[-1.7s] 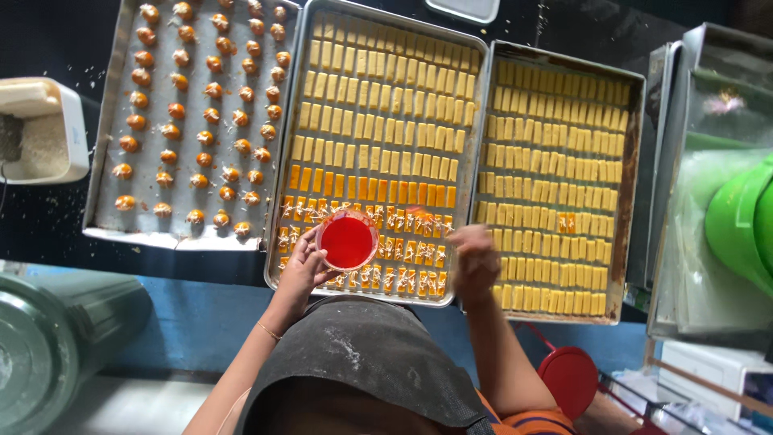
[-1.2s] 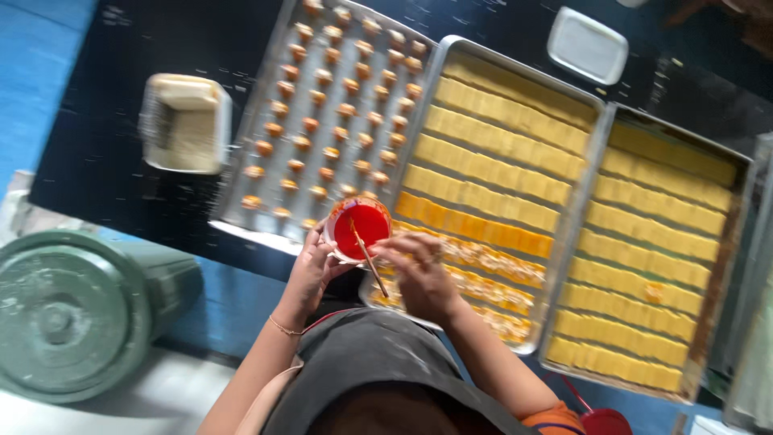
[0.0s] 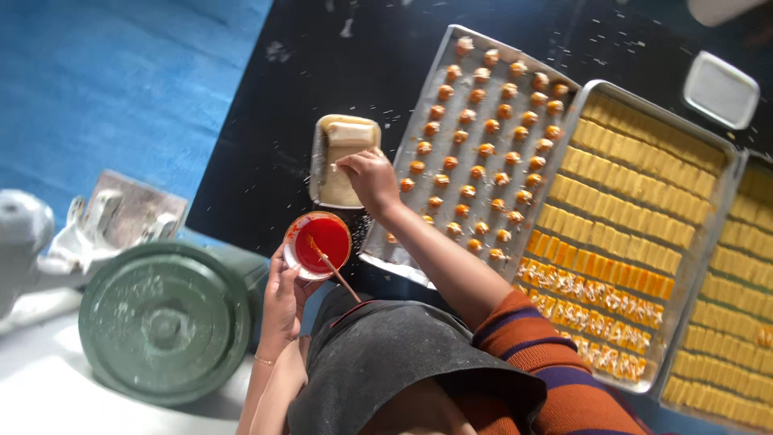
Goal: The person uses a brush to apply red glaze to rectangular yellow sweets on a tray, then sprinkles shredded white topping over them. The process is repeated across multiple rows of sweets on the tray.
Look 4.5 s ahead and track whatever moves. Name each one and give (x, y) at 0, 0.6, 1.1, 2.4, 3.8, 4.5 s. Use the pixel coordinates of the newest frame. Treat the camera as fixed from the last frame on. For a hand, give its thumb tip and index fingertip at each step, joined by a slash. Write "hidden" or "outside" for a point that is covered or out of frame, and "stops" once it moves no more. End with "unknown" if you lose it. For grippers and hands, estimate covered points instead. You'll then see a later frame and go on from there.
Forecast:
small plastic cup of red glaze: (318, 245) (409, 227) (419, 233) (423, 231) (291, 242) (403, 221)
thin wooden glazing brush: (335, 271) (410, 256) (420, 265) (424, 260) (310, 267) (407, 253)
left hand: (298, 264)/(291, 240) (384, 232)/(383, 207) (397, 237)/(397, 214) (402, 234)/(400, 210) (269, 263)/(262, 241) (382, 228)/(380, 203)
right hand: (339, 167)/(338, 165) (549, 239)/(557, 236) (530, 245)/(534, 245) (548, 249)/(550, 248) (344, 183)/(349, 179) (556, 247)/(563, 243)

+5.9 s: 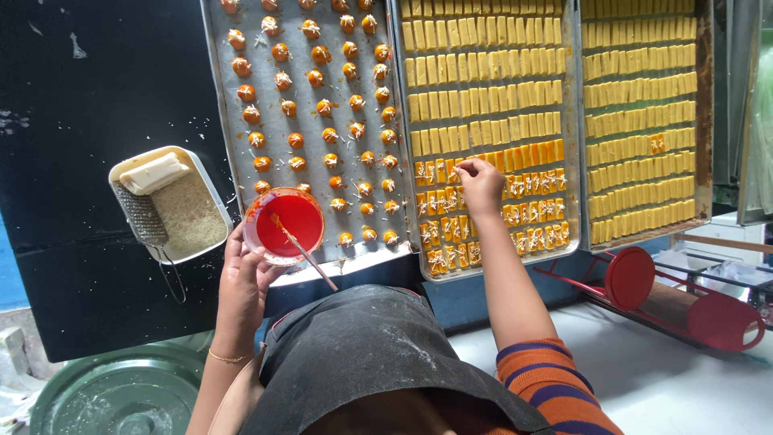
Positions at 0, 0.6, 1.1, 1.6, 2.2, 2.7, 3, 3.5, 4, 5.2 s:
small plastic cup of red glaze: (284, 226) (282, 227) (286, 226) (283, 226) (286, 223) (286, 224) (287, 224) (251, 222) (129, 319) (262, 247)
thin wooden glazing brush: (304, 253) (303, 253) (306, 253) (304, 253) (307, 251) (305, 251) (306, 251) (277, 251) (177, 329) (291, 271)
left hand: (261, 244)/(250, 218) (259, 246)/(248, 222) (262, 245)/(252, 222) (261, 244)/(250, 220) (264, 242)/(253, 218) (262, 243)/(251, 219) (263, 243)/(253, 220) (228, 249)/(217, 221) (112, 360)/(89, 339) (247, 276)/(229, 251)
right hand: (457, 171)/(457, 166) (463, 168)/(461, 162) (448, 177)/(446, 171) (445, 172)/(443, 167) (474, 173)/(476, 165) (469, 173)/(464, 164) (464, 170)/(463, 163) (474, 152)/(474, 143) (219, 192)/(218, 201) (383, 182)/(382, 171)

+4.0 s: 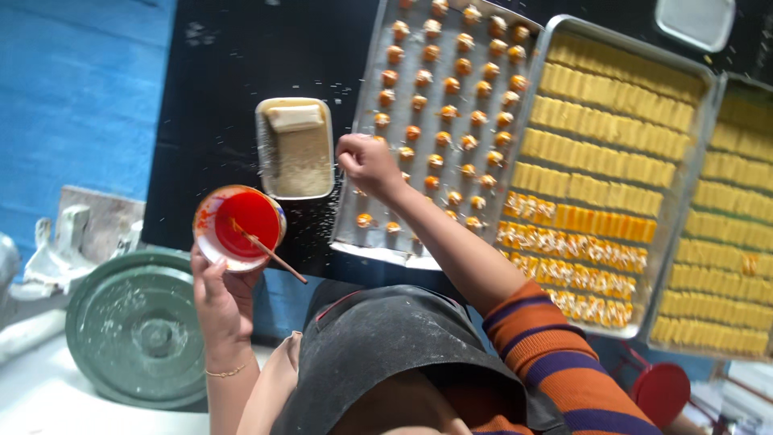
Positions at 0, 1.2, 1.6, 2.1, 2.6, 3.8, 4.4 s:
small plastic cup of red glaze: (239, 227) (367, 214) (449, 229) (437, 243) (445, 245) stops
thin wooden glazing brush: (269, 253) (381, 245) (456, 262) (447, 272) (455, 273) stops
left hand: (216, 255)/(204, 230) (348, 232)/(340, 205) (429, 242)/(423, 215) (420, 256)/(410, 228) (429, 258)/(419, 230) stops
right hand: (342, 154)/(339, 161) (485, 200)/(488, 191) (564, 233)/(569, 227) (554, 226)/(554, 222) (576, 230)/(576, 225) (575, 228)/(577, 226) (587, 230)/(585, 228)

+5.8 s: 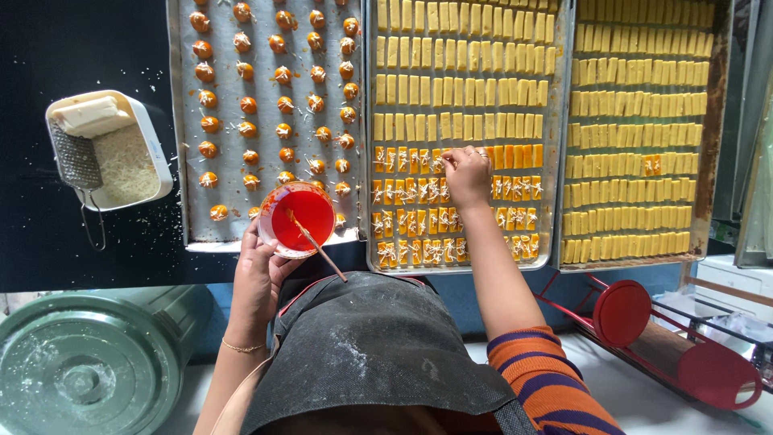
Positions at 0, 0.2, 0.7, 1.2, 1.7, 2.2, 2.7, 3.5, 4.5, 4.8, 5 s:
small plastic cup of red glaze: (297, 219) (289, 221) (225, 229) (51, 271) (54, 254) (243, 215) (351, 215) (352, 216) stops
thin wooden glazing brush: (318, 247) (312, 249) (253, 259) (93, 290) (95, 278) (268, 242) (369, 242) stops
left hand: (274, 238)/(267, 212) (267, 241)/(259, 214) (197, 252)/(192, 222) (21, 306)/(14, 277) (21, 289)/(17, 261) (219, 239)/(209, 211) (331, 236)/(321, 208) stops
right hand: (443, 162)/(444, 158) (444, 160)/(446, 157) (432, 148)/(432, 142) (152, 167)/(153, 170) (135, 170)/(134, 168) (355, 157)/(356, 147) (488, 161)/(495, 155) (490, 160)/(489, 155) (505, 159)/(507, 154) (501, 161)/(501, 154) (497, 161)/(498, 156)

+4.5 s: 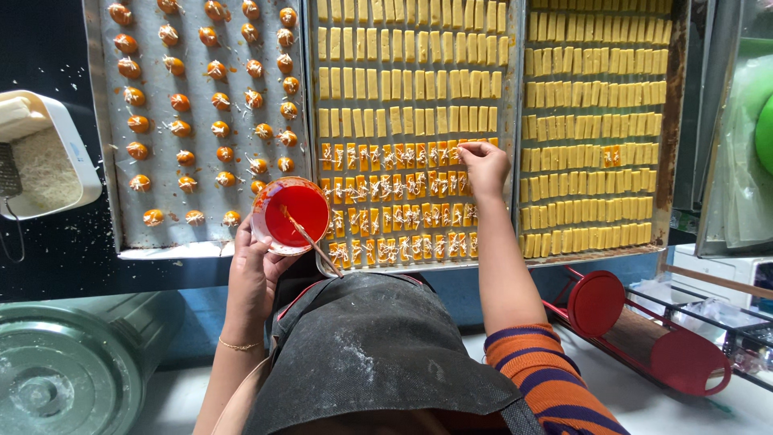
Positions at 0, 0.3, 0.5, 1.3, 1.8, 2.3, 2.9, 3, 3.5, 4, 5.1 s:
small plastic cup of red glaze: (291, 215) (293, 215) (293, 215) (295, 215) (287, 217) (156, 220) outside outside outside (217, 186) (290, 204)
thin wooden glazing brush: (312, 243) (314, 243) (314, 242) (316, 243) (307, 243) (193, 250) outside outside (26, 267) (240, 221) (312, 234)
left hand: (266, 235)/(258, 208) (270, 235)/(262, 208) (269, 233)/(262, 207) (271, 235)/(264, 208) (262, 237)/(253, 208) (124, 249)/(116, 217) outside outside outside (187, 208)/(183, 178) (268, 223)/(259, 196)
right hand: (459, 150)/(461, 145) (457, 152)/(456, 145) (453, 152)/(453, 147) (465, 152)/(465, 144) (488, 138)/(496, 133) (382, 110)/(389, 105) (86, 157)/(91, 166) (104, 165)/(106, 166) (72, 161)/(68, 148) (413, 140)/(423, 134) (484, 153)/(487, 149)

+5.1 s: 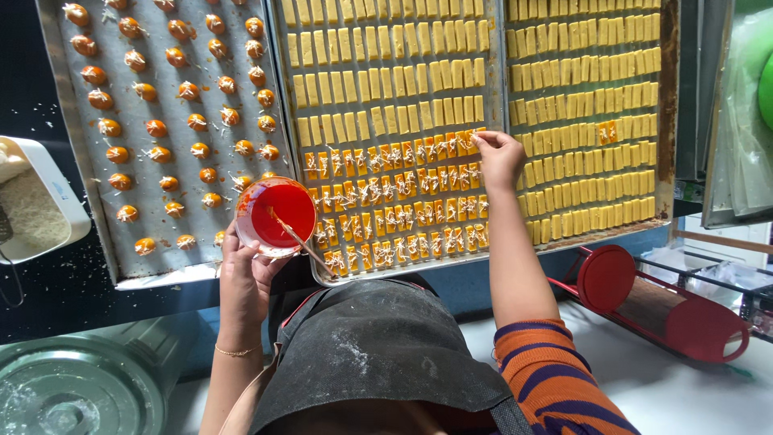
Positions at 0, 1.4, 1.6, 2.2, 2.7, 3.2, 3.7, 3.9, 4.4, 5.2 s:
small plastic cup of red glaze: (277, 216) (288, 221) (289, 221) (287, 225) (285, 223) (272, 226) (290, 223) (290, 222) (282, 213) (228, 188)
thin wooden glazing brush: (302, 244) (313, 247) (314, 248) (312, 251) (310, 248) (297, 253) (307, 255) (313, 251) (349, 239) (327, 144)
left hand: (255, 239)/(244, 211) (265, 241)/(256, 216) (268, 243)/(258, 217) (265, 246)/(256, 221) (263, 246)/(254, 218) (250, 251)/(238, 222) (265, 242)/(254, 206) (263, 239)/(254, 203) (255, 230)/(248, 195) (199, 207)/(192, 175)
right hand: (473, 140)/(476, 135) (486, 143)/(490, 140) (492, 138)/(494, 134) (466, 140)/(466, 136) (468, 138)/(470, 136) (431, 196)/(436, 201) (293, 266)/(285, 254) (308, 258)/(301, 250) (358, 242)/(349, 241) (328, 146)/(328, 150)

